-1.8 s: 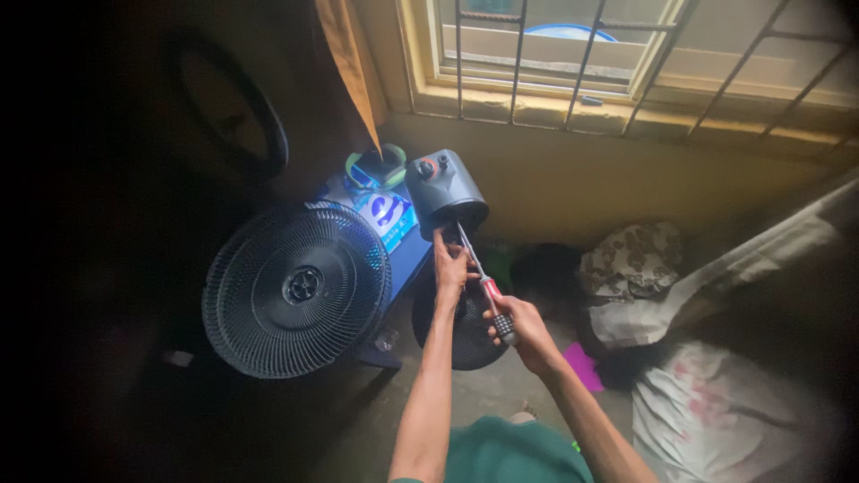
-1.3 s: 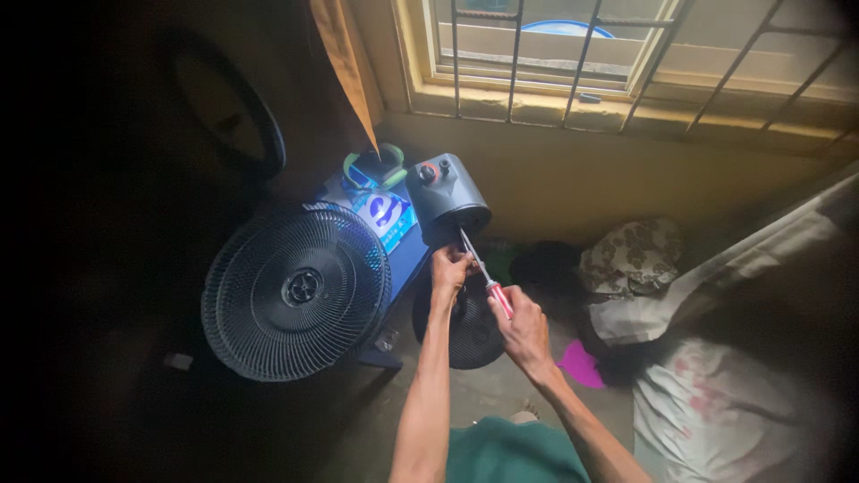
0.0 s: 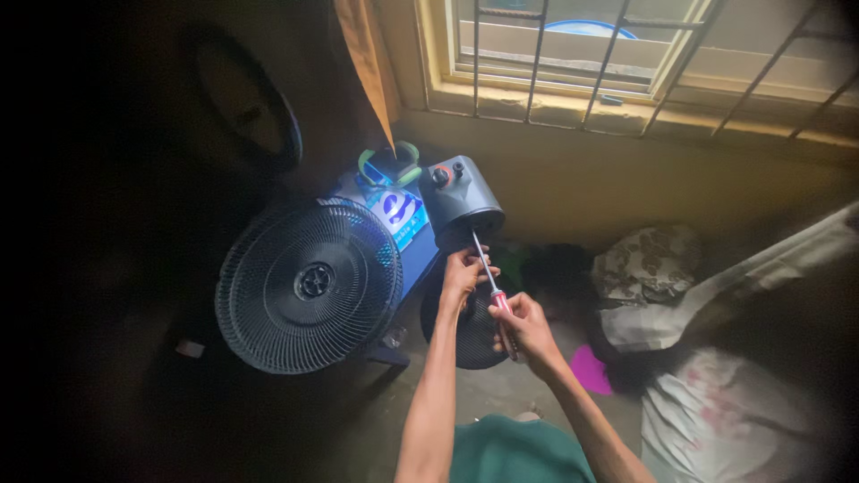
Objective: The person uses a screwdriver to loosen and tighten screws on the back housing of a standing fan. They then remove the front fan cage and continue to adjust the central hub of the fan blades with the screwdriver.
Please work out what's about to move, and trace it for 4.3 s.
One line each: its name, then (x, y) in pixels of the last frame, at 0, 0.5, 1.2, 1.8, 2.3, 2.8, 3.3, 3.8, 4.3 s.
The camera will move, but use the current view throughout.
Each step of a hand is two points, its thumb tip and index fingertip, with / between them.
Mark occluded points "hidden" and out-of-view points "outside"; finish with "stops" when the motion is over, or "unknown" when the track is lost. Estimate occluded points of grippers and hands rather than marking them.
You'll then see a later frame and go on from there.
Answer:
left hand: (486, 258)/(487, 250) (492, 255)/(494, 249) (464, 257)/(450, 240) (462, 258)/(446, 239) (461, 257)/(445, 238) (464, 251)/(449, 232) (438, 234)/(454, 186) (432, 228)/(451, 190) (435, 226)/(453, 189)
right hand: (503, 298)/(503, 304) (511, 291)/(499, 303) (491, 313)/(494, 316) (485, 305)/(490, 307) (482, 304)/(489, 302) (485, 296)/(491, 299) (483, 296)/(492, 299) (485, 298)/(492, 297) (487, 293)/(477, 303)

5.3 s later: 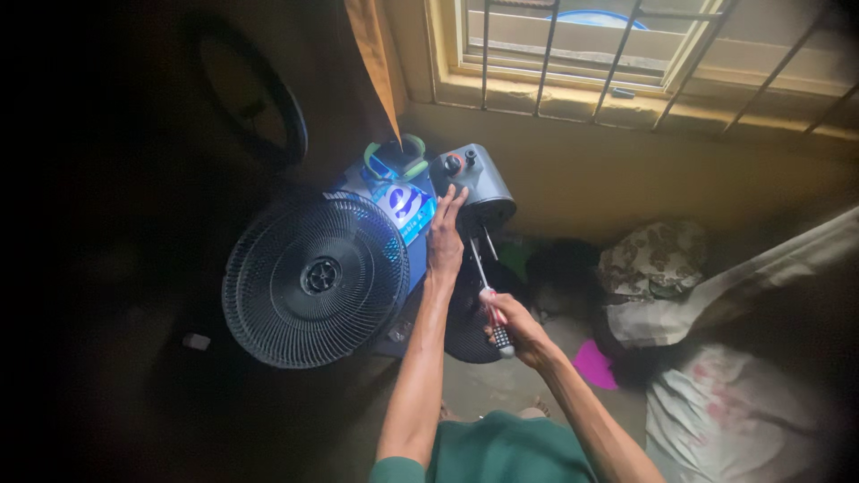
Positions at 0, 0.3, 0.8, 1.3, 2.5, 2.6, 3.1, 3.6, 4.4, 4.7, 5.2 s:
left hand: (448, 226)/(464, 191) (450, 229)/(467, 191) (448, 232)/(463, 193) (465, 223)/(463, 193) (483, 212)/(465, 169) (483, 213)/(467, 167) (481, 219)/(470, 169) (457, 241)/(472, 184) stops

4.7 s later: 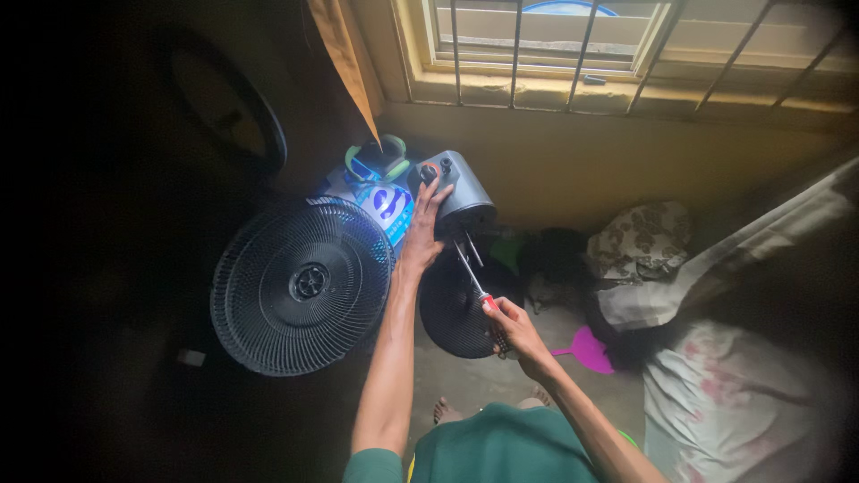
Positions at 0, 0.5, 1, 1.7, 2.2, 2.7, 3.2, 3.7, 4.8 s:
right hand: (486, 305)/(483, 314) (485, 306)/(484, 316) (482, 303)/(481, 312) (488, 304)/(479, 315) (504, 302)/(481, 312) (491, 307)/(485, 309) (489, 302)/(488, 308) (482, 313)/(490, 308) (486, 305)/(493, 314)

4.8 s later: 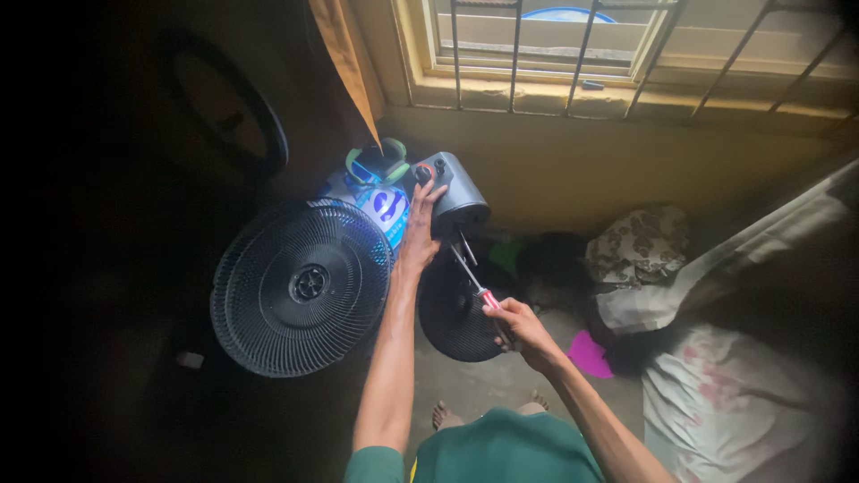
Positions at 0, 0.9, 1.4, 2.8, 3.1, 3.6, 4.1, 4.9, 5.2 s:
red-handled screwdriver: (485, 294) (482, 296) (480, 297) (479, 297) (479, 297) (481, 295) (527, 254) (506, 215) (508, 214)
left hand: (436, 240)/(444, 188) (439, 239)/(446, 188) (439, 241)/(448, 189) (444, 240)/(448, 189) (446, 238)/(447, 189) (443, 241)/(448, 190) (454, 233)/(409, 198) (440, 249)/(419, 213) (444, 241)/(422, 225)
right hand: (485, 306)/(493, 315) (486, 300)/(489, 311) (487, 297)/(480, 313) (482, 300)/(478, 313) (473, 305)/(486, 308) (485, 295)/(472, 313) (506, 268)/(509, 267) (494, 224)/(497, 200) (493, 223)/(498, 199)

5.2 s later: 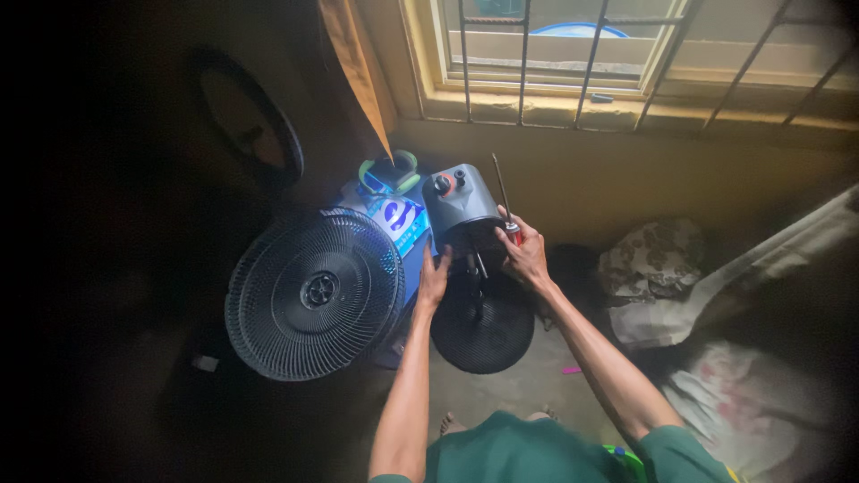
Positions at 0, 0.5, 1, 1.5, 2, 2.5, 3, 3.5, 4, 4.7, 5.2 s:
red-handled screwdriver: (510, 221) (504, 217) (507, 219) (515, 224) (520, 294) (487, 309) (483, 303) (484, 304) (482, 304) (476, 307) (484, 306)
left hand: (448, 247)/(427, 233) (445, 228)/(422, 222) (443, 231)/(425, 224) (470, 242)/(458, 211) (463, 230)/(467, 205) (451, 234)/(469, 201) (453, 231)/(469, 204) (455, 231)/(468, 203) stops
right hand: (496, 230)/(501, 207) (492, 234)/(498, 210) (494, 231)/(496, 220) (501, 230)/(504, 219) (519, 306)/(516, 282) (489, 322)/(485, 302) (480, 310)/(478, 290) (479, 309)/(477, 290) (473, 319)/(491, 304) (468, 309)/(475, 321) (479, 305)/(488, 319)

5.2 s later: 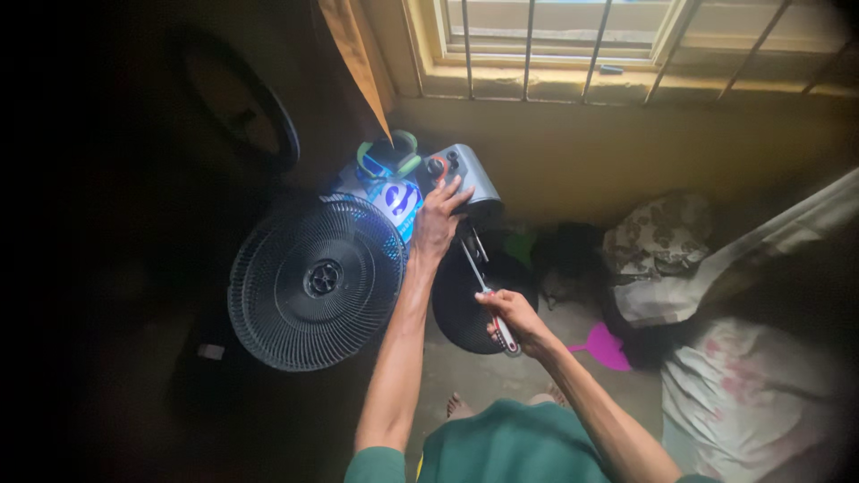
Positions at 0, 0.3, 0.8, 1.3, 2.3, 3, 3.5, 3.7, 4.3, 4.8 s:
red-handled screwdriver: (487, 293) (490, 294) (489, 292) (519, 292) (521, 281) (436, 166) (439, 162) (426, 181) (429, 290) (417, 285)
standing fan with grey motor housing: (463, 186) (463, 188) (462, 186) (461, 187) (460, 188) (464, 184) (470, 183) (489, 185) stops
left hand: (463, 217)/(472, 187) (464, 219)/(473, 189) (463, 216)/(472, 187) (468, 221)/(470, 188) (469, 218)/(469, 188) (479, 218)/(472, 192) (482, 228)/(476, 202) (446, 271)/(442, 236) (320, 330)/(281, 356) (315, 354)/(294, 362)
right hand: (482, 292)/(491, 305) (495, 287)/(482, 306) (495, 285)/(482, 306) (513, 299)/(506, 308) (511, 293)/(521, 297) (446, 175)/(444, 164) (451, 169)/(451, 157) (436, 196)/(441, 181) (409, 294)/(424, 300) (401, 295)/(413, 292)

